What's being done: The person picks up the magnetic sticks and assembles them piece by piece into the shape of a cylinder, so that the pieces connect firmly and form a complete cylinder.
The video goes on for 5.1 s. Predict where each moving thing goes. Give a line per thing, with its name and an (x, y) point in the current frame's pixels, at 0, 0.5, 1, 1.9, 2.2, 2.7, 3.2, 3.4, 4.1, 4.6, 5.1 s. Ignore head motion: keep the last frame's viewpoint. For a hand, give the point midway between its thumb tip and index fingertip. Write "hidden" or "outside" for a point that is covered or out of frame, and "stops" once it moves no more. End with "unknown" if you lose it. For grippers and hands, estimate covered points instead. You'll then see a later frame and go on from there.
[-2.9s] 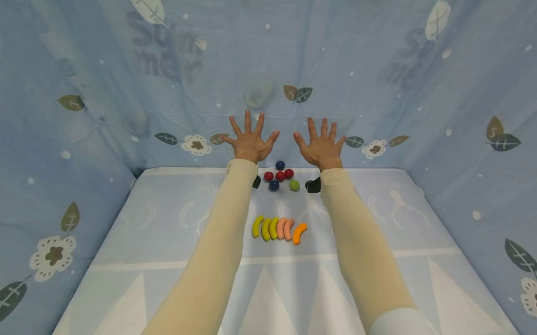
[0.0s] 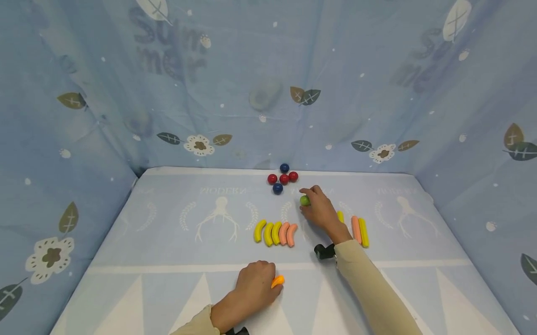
orange curved magnetic stick: (277, 281) (273, 280) (269, 280) (263, 280) (255, 278) (251, 279) (250, 279) (250, 279) (249, 287) (244, 305) (241, 309)
green magnetic ball: (305, 200) (301, 229) (290, 267) (277, 273) (269, 269) (263, 268) (264, 269) (263, 268) (263, 271) (257, 270) (256, 272)
pink curved magnetic stick: (290, 234) (290, 234) (290, 234) (290, 234) (289, 236) (291, 239) (288, 248) (283, 254) (272, 263) stops
left hand: (275, 287) (271, 284) (269, 283) (263, 282) (255, 281) (250, 281) (250, 281) (250, 282) (251, 278) (259, 270) (257, 272)
right hand: (298, 200) (295, 231) (284, 270) (275, 258) (281, 233) (288, 245) (284, 251) (279, 257) (267, 267) (262, 248) (273, 192)

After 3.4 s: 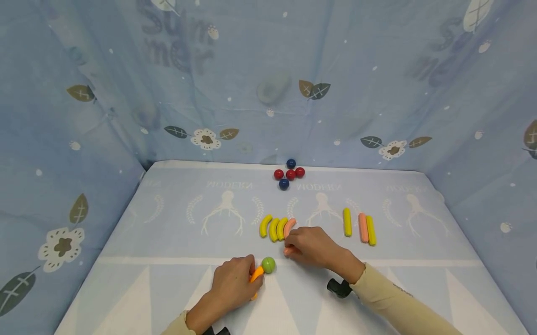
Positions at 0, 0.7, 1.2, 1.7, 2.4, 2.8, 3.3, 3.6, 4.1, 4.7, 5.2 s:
orange curved magnetic stick: (255, 274) (254, 282) (249, 300) (246, 304) (245, 305) (244, 304) (246, 303) (250, 303) (246, 312) stops
green magnetic ball: (268, 264) (268, 267) (262, 266) (261, 268) (256, 270) (254, 270) (252, 268) (253, 268) hidden hidden (249, 290)
pink curved magnetic stick: (289, 250) (278, 260) (275, 259) (275, 261) (271, 262) (269, 259) (267, 257) (267, 257) (264, 261) (261, 261) (258, 260)
blue magnetic ball: (284, 184) (284, 184) (284, 184) (284, 185) (287, 201) (290, 221) (287, 253) (285, 257) (279, 261) (277, 261) (273, 257)
pink curved magnetic stick: (288, 227) (288, 227) (288, 227) (288, 227) (288, 227) (288, 227) (288, 227) (288, 227) (288, 227) (291, 239) (290, 251)
left hand: (255, 277) (256, 274) (264, 265) (262, 268) (259, 270) (258, 268) (256, 266) (256, 266) (265, 263) (261, 265) (258, 263)
right hand: (284, 253) (273, 263) (267, 244) (279, 188) (282, 203) (284, 223) (282, 256) (279, 261) (276, 256) (289, 238) (288, 252)

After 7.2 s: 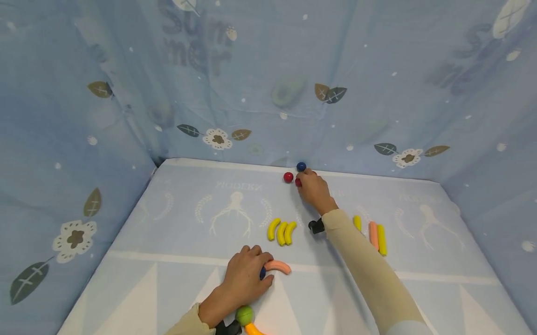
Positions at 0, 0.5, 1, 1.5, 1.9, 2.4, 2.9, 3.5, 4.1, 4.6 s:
orange curved magnetic stick: (253, 331) (257, 334) (257, 334) (260, 334) outside outside (258, 334) (270, 329) (281, 317) (286, 311)
green magnetic ball: (245, 315) (245, 315) (245, 317) (247, 315) (246, 316) (248, 321) (248, 321) (251, 321) (262, 317) (266, 317)
pink curved magnetic stick: hidden hidden hidden (240, 304) (239, 304) (241, 306) (242, 305) (243, 304) (248, 304) (252, 305)
red magnetic ball: (299, 181) (300, 201) (306, 235) (296, 265) (294, 273) (292, 276) (293, 274) (292, 276) (291, 280) (290, 282)
right hand: (296, 184) (296, 202) (300, 236) (289, 268) (287, 276) (285, 278) outside (274, 330) (284, 316) (287, 309)

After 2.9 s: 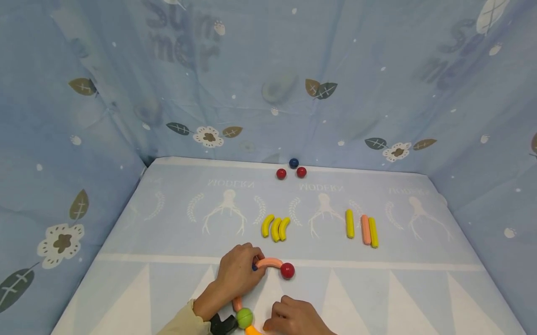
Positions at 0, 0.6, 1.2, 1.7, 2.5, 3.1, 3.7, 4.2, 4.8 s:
orange curved magnetic stick: (254, 331) (266, 325) (276, 313) (281, 307) (303, 293) (317, 271) (325, 273) stops
green magnetic ball: (244, 318) (247, 318) (257, 314) (262, 313) (293, 312) (316, 295) stops
pink curved magnetic stick: (237, 302) (238, 301) (243, 302) (247, 302) (270, 308) (295, 300) stops
blue magnetic ball: (254, 267) (254, 266) (252, 266) (253, 268) (268, 276) (279, 282) stops
pink curved magnetic stick: (269, 262) (269, 262) (269, 264) (269, 266) (278, 265) (289, 258) stops
red magnetic ball: (288, 270) (286, 272) (285, 276) (285, 278) (295, 268) (304, 255) stops
yellow straight magnetic stick: (350, 223) (350, 223) (350, 223) (350, 223) (350, 223) (350, 223) (351, 221) (326, 227) (314, 236)
left hand: (263, 266) (262, 266) (261, 266) (261, 268) (268, 271) (280, 267) stops
right hand: outside (270, 325) (280, 311) (283, 305) (298, 283) (310, 267) (345, 228) (326, 235) (305, 246)

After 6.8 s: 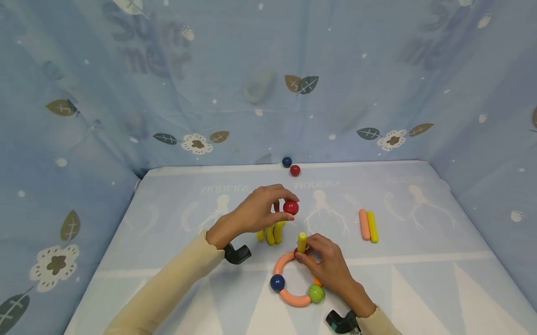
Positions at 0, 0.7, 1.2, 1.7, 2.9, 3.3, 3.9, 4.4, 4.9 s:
red magnetic ball: (290, 207) (302, 230) stops
pink straight magnetic stick: (364, 224) (364, 224) (364, 224) (364, 224) (334, 249) (322, 280) (321, 285) stops
red magnetic ball: (295, 170) (295, 170) (295, 170) (295, 170) (295, 170) (295, 170) (295, 170) (295, 170) (308, 193)
left hand: (293, 212) (307, 236) (305, 239) (302, 256) stops
right hand: (295, 254) (295, 251) (299, 254) (347, 224) (331, 258) (317, 286) (324, 268) (295, 175) (302, 195)

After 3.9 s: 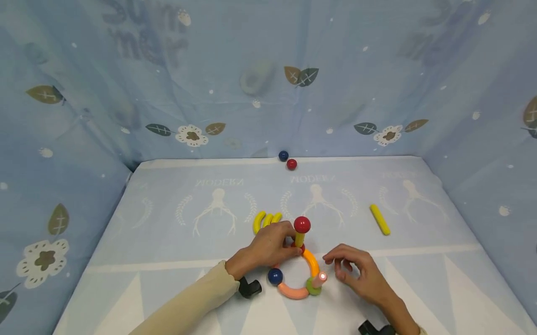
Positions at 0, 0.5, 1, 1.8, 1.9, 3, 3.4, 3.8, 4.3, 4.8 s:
red magnetic ball: (291, 165) (291, 165) (305, 188) (330, 268) (330, 269) stops
yellow straight magnetic stick: (380, 220) (380, 220) (380, 220) (380, 220) (380, 220) (373, 218) (384, 223) (379, 271) (279, 301) (271, 274)
right hand: (322, 262) (292, 170) (299, 190) (321, 271) (321, 273) (375, 230) (377, 236) (358, 270) (271, 305) (267, 279)

